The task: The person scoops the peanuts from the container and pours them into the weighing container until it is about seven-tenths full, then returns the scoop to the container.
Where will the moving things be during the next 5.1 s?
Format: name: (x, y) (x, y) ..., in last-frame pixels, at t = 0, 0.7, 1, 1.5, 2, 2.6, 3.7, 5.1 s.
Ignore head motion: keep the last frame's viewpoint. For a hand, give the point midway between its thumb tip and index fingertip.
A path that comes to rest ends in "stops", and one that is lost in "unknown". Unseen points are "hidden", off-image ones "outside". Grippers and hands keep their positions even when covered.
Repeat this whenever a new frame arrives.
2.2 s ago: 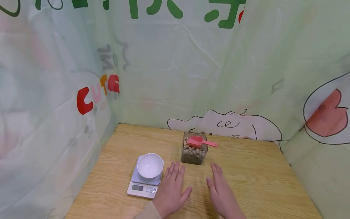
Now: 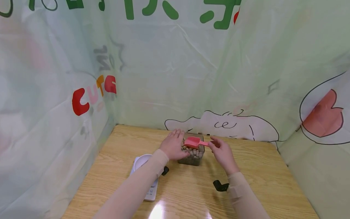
pink plastic scoop: (196, 142) (196, 142) (196, 142) (197, 144) (199, 150) (202, 154) (204, 158) (198, 157)
clear gray peanut container: (191, 151) (191, 150) (191, 151) (192, 153) (194, 159) (196, 164) stops
right hand: (217, 139) (215, 139) (215, 139) (217, 142) (219, 147) (222, 152) (218, 156) (215, 154)

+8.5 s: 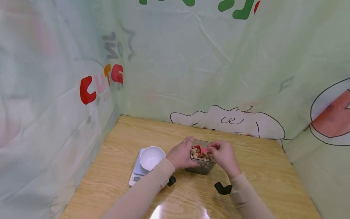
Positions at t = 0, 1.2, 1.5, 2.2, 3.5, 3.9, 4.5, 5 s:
pink plastic scoop: (201, 150) (203, 152) (205, 151) (203, 152) (208, 151) (211, 150) (214, 149) (213, 148)
scoopful of peanuts: hidden (196, 152) (197, 151) (197, 152) (200, 151) (202, 149) (204, 147) (204, 146)
right hand: (216, 147) (220, 149) (223, 148) (221, 148) (229, 149) (231, 150) (236, 150) (235, 148)

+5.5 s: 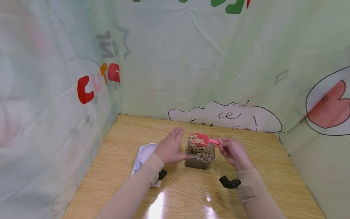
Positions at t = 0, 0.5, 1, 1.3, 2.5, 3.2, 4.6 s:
pink plastic scoop: (205, 140) (191, 140) (183, 142) (178, 143) (168, 147) (167, 145) (193, 140)
scoopful of peanuts: (196, 139) (183, 140) (175, 142) (171, 144) (157, 153) (150, 158) (150, 158)
left hand: (195, 142) (184, 142) (171, 147) (164, 150) (158, 155) unknown
right hand: (226, 139) (213, 137) (205, 138) (200, 139) (185, 141) (185, 141) (215, 139)

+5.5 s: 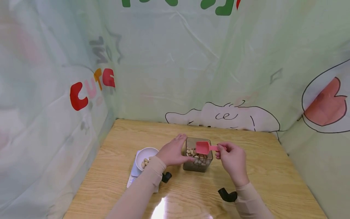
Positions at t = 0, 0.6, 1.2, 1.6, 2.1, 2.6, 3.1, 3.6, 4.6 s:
pink plastic scoop: (207, 148) (207, 150) (206, 149) (205, 150) (203, 152) (200, 150) stops
right hand: (225, 145) (221, 146) (223, 143) (222, 143) (218, 145) (219, 145) (218, 148) stops

